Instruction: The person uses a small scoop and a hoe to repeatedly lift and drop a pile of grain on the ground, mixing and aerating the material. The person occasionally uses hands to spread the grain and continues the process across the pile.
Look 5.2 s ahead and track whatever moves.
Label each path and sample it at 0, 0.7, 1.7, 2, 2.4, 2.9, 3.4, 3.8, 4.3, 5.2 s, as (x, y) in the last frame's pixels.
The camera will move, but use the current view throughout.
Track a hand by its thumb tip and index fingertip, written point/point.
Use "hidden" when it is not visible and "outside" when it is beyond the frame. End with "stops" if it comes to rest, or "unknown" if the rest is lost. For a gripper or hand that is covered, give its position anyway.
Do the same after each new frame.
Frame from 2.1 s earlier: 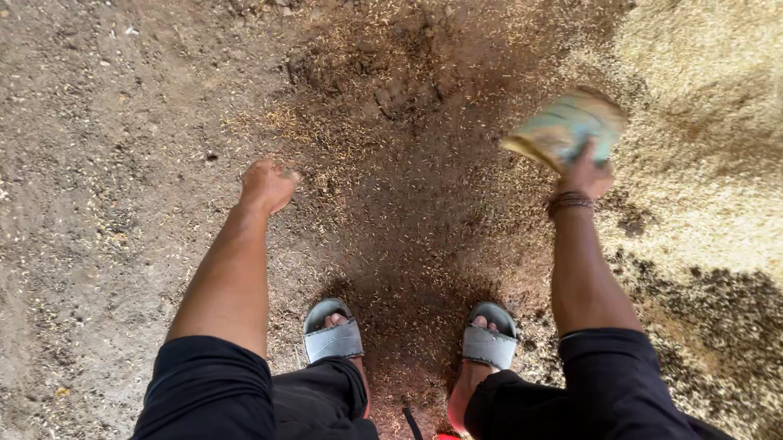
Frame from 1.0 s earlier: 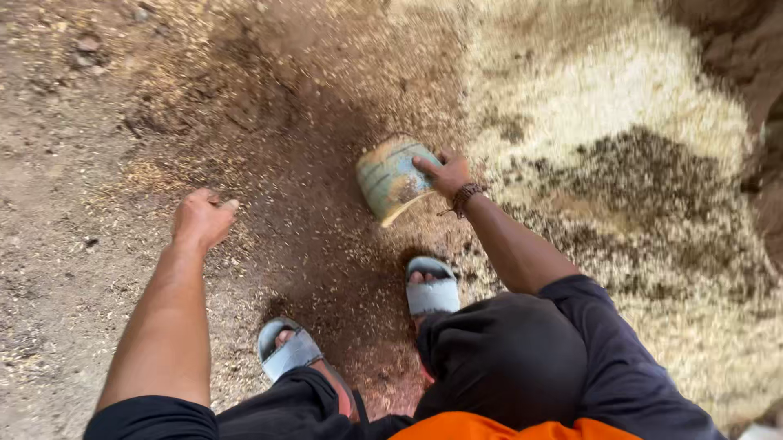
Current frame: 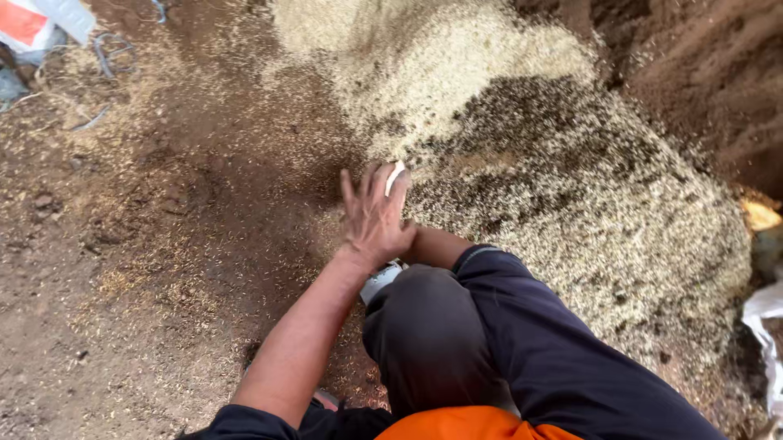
cut plastic scoop: (391, 178) (516, 224) (547, 253) (518, 234) (467, 227) (433, 218) (401, 168) (409, 171) (439, 178) (453, 147)
short wooden-handled hoe: hidden outside outside outside outside outside (679, 61) outside (553, 26) (540, 88)
heap of grain husks and soil: (453, 61) (453, 61) (453, 61) (453, 61) (453, 61) (453, 61) (453, 61) (453, 61) (453, 61) (448, 87)
left hand: (410, 220)/(398, 170) (410, 226)/(383, 203) (431, 230)/(418, 221) (407, 218)/(398, 210) (371, 212)/(366, 207) (369, 208)/(362, 209) (363, 198)/(363, 204) (373, 211)/(363, 211) (403, 206)/(393, 206) (463, 124)/(447, 132)
right hand: (348, 222)/(346, 226) (446, 223)/(443, 220) outside outside outside (696, 295)/(705, 296) outside outside (517, 102)/(515, 107) (516, 162)/(519, 159)

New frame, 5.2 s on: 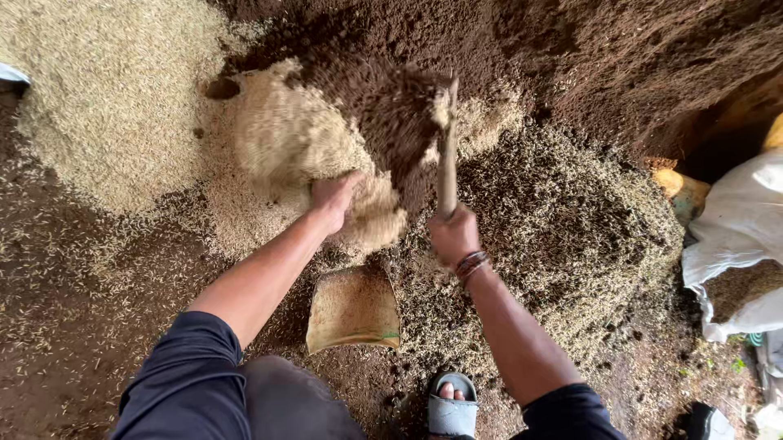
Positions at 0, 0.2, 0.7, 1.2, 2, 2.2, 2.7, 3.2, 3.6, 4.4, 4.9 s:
short wooden-handled hoe: (448, 156) (523, 65) (444, 149) (430, 165) (430, 188) (421, 183) (403, 131) (434, 226) (424, 212) (437, 118) (456, 84)
heap of grain husks and soil: (324, 153) (312, 159) (308, 156) (311, 167) (312, 158) (325, 148) (303, 141) (320, 169) (352, 146) (316, 137) (312, 143)
left hand: (361, 175)/(343, 192) (353, 197)/(326, 205) (327, 204)/(265, 211) (337, 202)/(272, 213) (338, 176)/(289, 197) (325, 167)/(319, 174) (289, 188)/(265, 198) (299, 213)/(267, 216) (339, 108)/(354, 101) (255, 188)/(181, 179) (291, 197)/(237, 196)
right hand: (436, 221)/(439, 214) (475, 134)/(485, 123) (440, 220)/(444, 207) (416, 211)/(415, 212) (403, 225)/(406, 229) (398, 234)/(403, 233) (401, 183)/(401, 184) (393, 267)/(397, 265) (404, 232)/(405, 235) (447, 183)/(449, 178) (443, 133)/(441, 136)

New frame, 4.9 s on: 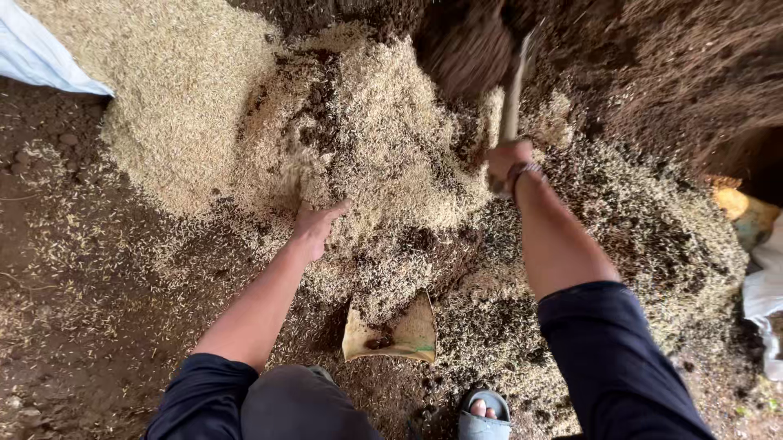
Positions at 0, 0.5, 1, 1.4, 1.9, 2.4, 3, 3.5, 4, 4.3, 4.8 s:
short wooden-handled hoe: (513, 98) (487, 164) (484, 215) (520, 123) (590, 66) (615, 150) (491, 207) (486, 227) (479, 237) (545, 126) (554, 225)
heap of grain husks and soil: (367, 153) (380, 152) (379, 162) (374, 156) (357, 152) (360, 165) (373, 167) (383, 178) (390, 189) (367, 184) (381, 213)
left hand: (352, 203)/(300, 200) (347, 202)/(300, 210) (342, 186)/(294, 202) (352, 201)/(293, 200) (349, 203)/(332, 203) (348, 213)/(306, 210) (350, 211)/(304, 206) (349, 191)/(298, 202) (352, 178)/(361, 193) (335, 195)/(314, 195) (387, 314)/(320, 265)
right hand: (496, 145)/(494, 148) (484, 236)/(490, 228) (447, 250)/(444, 249) (518, 196)/(514, 192) (558, 116)/(564, 112) (533, 205)/(542, 196) (463, 268)/(469, 265) (461, 265)/(465, 262) (456, 288)/(463, 285) (483, 191)/(496, 177) (503, 287)/(509, 275)

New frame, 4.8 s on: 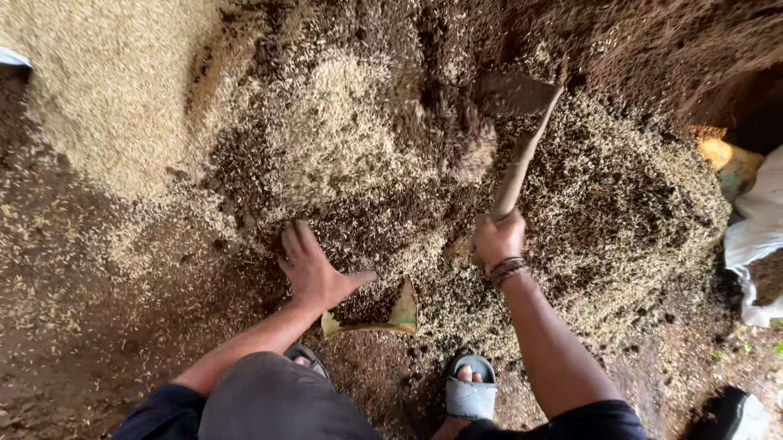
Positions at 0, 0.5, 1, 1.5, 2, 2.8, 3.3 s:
short wooden-handled hoe: (526, 153) (450, 235) (474, 101) (529, 15) (469, 148) (409, 3) hidden
heap of grain husks and soil: (349, 153) (379, 153) (362, 120) (362, 138) (359, 98) (322, 97) (326, 106)
left hand: (364, 257)/(290, 212) (366, 179)/(350, 168) (337, 143)/(292, 117) (267, 136)/(216, 162) (298, 125)/(271, 138) (294, 122)/(247, 110) (302, 158)/(250, 118)
right hand: (478, 220)/(484, 209) (430, 261)/(432, 262) (449, 158)/(450, 151) (482, 82)/(494, 69) (460, 195)/(462, 197) (442, 65)/(448, 54) unknown

